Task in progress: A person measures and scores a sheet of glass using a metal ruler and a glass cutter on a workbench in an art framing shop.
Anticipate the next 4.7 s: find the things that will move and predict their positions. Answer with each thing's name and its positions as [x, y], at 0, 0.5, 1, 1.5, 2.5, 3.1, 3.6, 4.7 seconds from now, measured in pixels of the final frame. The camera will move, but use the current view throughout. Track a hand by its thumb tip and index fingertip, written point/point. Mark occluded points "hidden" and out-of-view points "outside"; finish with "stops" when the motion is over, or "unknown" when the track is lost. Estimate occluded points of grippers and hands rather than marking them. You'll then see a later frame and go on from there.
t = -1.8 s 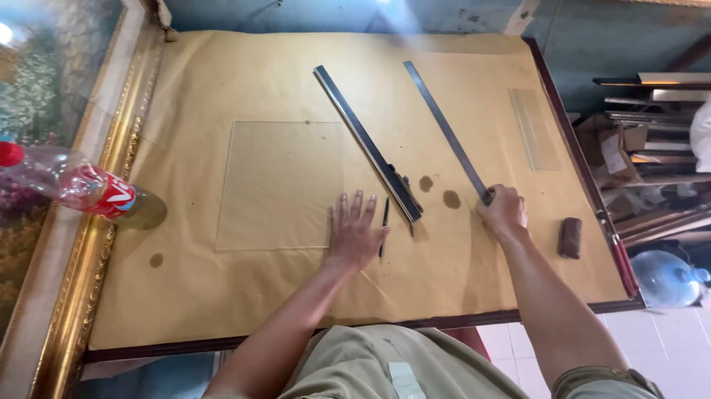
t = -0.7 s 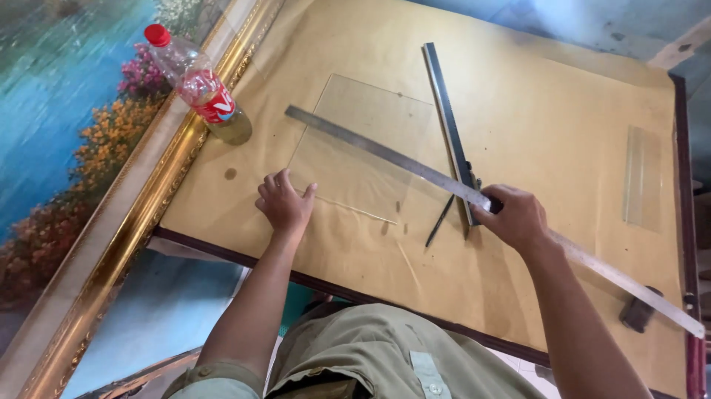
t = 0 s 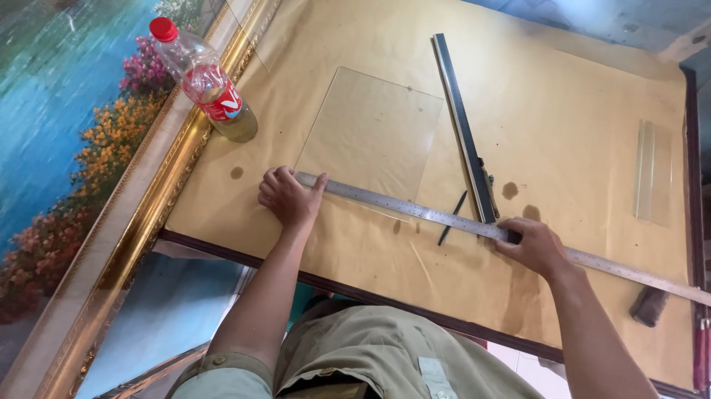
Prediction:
long steel ruler: [494, 232] [491, 232] [487, 232] [486, 234] [491, 233] [490, 195] [492, 187] [492, 202]
black marker pen: [452, 218] [452, 218] [450, 219] [456, 224] [443, 217] [451, 191] stops
black frame moulding strip: [463, 127] [463, 127] [463, 127] [463, 121] [482, 121] stops
left hand: [321, 180]/[290, 174] [320, 178]/[291, 173] [320, 177]/[289, 173] [322, 179]/[291, 175] [322, 178]/[290, 169] [328, 154]/[299, 139] [331, 153]/[300, 138] [326, 158]/[298, 143]
right hand: [490, 245]/[495, 228] [495, 224]/[506, 227] [462, 211]/[456, 202] [471, 221]/[472, 211] [431, 223]/[432, 208] [442, 194]/[442, 183] stops

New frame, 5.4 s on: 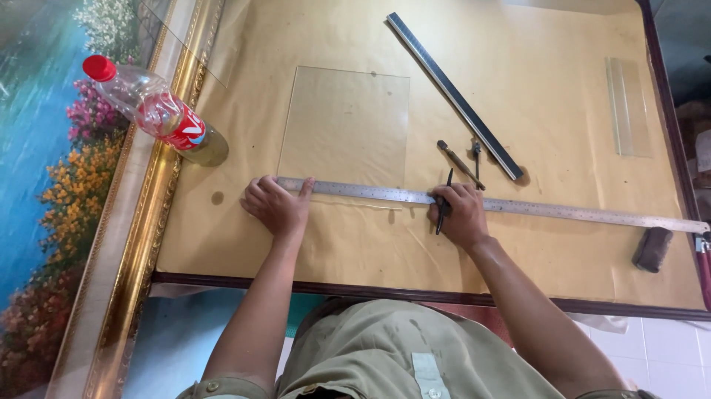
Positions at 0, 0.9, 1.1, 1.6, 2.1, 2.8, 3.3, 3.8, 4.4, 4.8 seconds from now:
black marker pen: [444, 202] [433, 172] stops
right hand: [433, 205]/[433, 196] [420, 169]/[412, 157] [417, 171]/[406, 170] [407, 179]/[404, 180] stops

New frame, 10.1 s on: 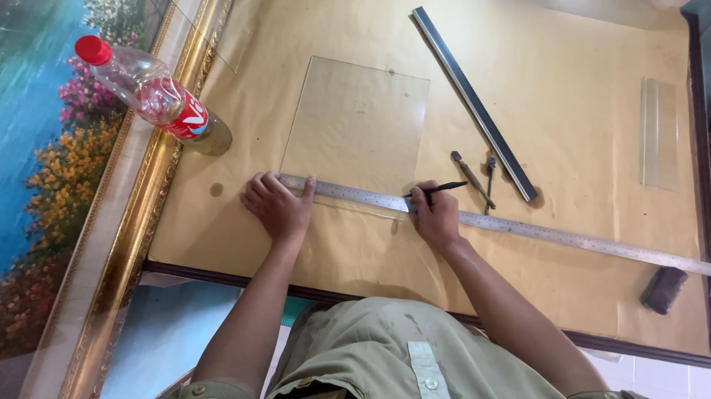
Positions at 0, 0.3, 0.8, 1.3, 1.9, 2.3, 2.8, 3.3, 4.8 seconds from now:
long steel ruler: [495, 224] [491, 223] [490, 213] [503, 138] [492, 107] [498, 107] stops
black marker pen: [437, 190] [480, 184] [474, 212] [508, 139] [495, 114] [478, 76] [458, 74] [450, 72] [487, 66]
left hand: [308, 184]/[276, 177] [307, 184]/[274, 177] [309, 170]/[277, 162] [326, 107]/[295, 99] [335, 84]/[306, 75] stops
right hand: [415, 189]/[414, 190] [467, 179]/[459, 179] [466, 225]/[462, 199] [489, 163]/[492, 129] [488, 126]/[483, 106] [462, 76]/[448, 71] [441, 76]/[431, 84] [429, 78]/[425, 87] [470, 60]/[460, 57]

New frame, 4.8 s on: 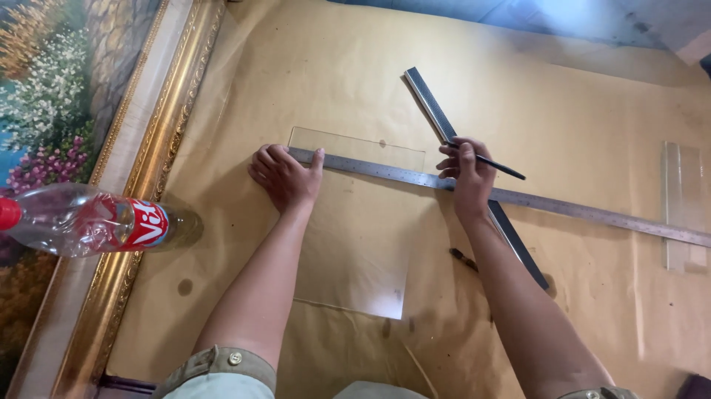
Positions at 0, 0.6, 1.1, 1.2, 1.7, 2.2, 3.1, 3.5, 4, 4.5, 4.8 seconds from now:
long steel ruler: [505, 196] [513, 201] [641, 242] [628, 260] [587, 285] [581, 290] [589, 277] stops
black marker pen: [487, 161] [537, 211] [653, 257] [640, 273] [598, 298] [592, 297] [601, 315] stops
black frame moulding strip: [475, 177] [475, 177] [475, 177] [475, 177] [475, 177] [475, 177] [475, 177] [475, 177] [475, 177] [466, 162] [469, 167]
square clear glass sheet: [344, 218] [344, 218] [344, 218] [344, 218] [344, 218] [344, 218] [344, 218] [344, 218] [344, 218] [341, 229] [335, 234]
left hand: [317, 158]/[286, 153] [388, 242]/[365, 233] [490, 293]/[475, 252] [510, 303]/[496, 258] [584, 355]/[575, 307] [568, 329]/[546, 297] [551, 337]/[517, 315] [570, 362]/[523, 356] [502, 321]/[511, 337] [368, 285]/[358, 243] [368, 283]/[353, 241]
right hand: [467, 145]/[456, 140] [525, 213]/[529, 200] [633, 252]/[639, 238] [617, 270]/[630, 252] [587, 297]/[600, 279] [588, 314]/[602, 271] [614, 264]/[576, 219] [613, 288]/[594, 246] [578, 273]/[562, 241] [525, 256]/[530, 233] [520, 266]/[527, 244]

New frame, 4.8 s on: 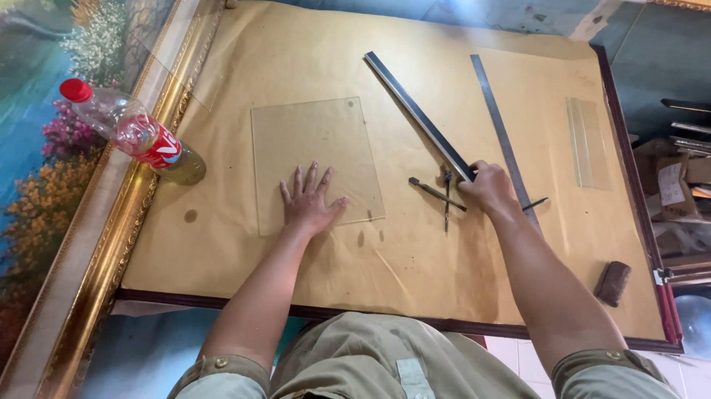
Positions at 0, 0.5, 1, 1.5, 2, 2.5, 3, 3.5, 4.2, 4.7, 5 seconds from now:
black frame moulding strip: [421, 119] [378, 130] [359, 148] [360, 154] [362, 157] stops
left hand: [343, 200]/[330, 171] [344, 197]/[329, 169] [345, 198]/[330, 170] [358, 167]/[346, 147] [363, 167]/[357, 136] stops
right hand: [465, 184]/[470, 170] [386, 208]/[399, 182] [366, 236]/[379, 200] [367, 250]/[378, 214] [369, 253]/[379, 217] stops

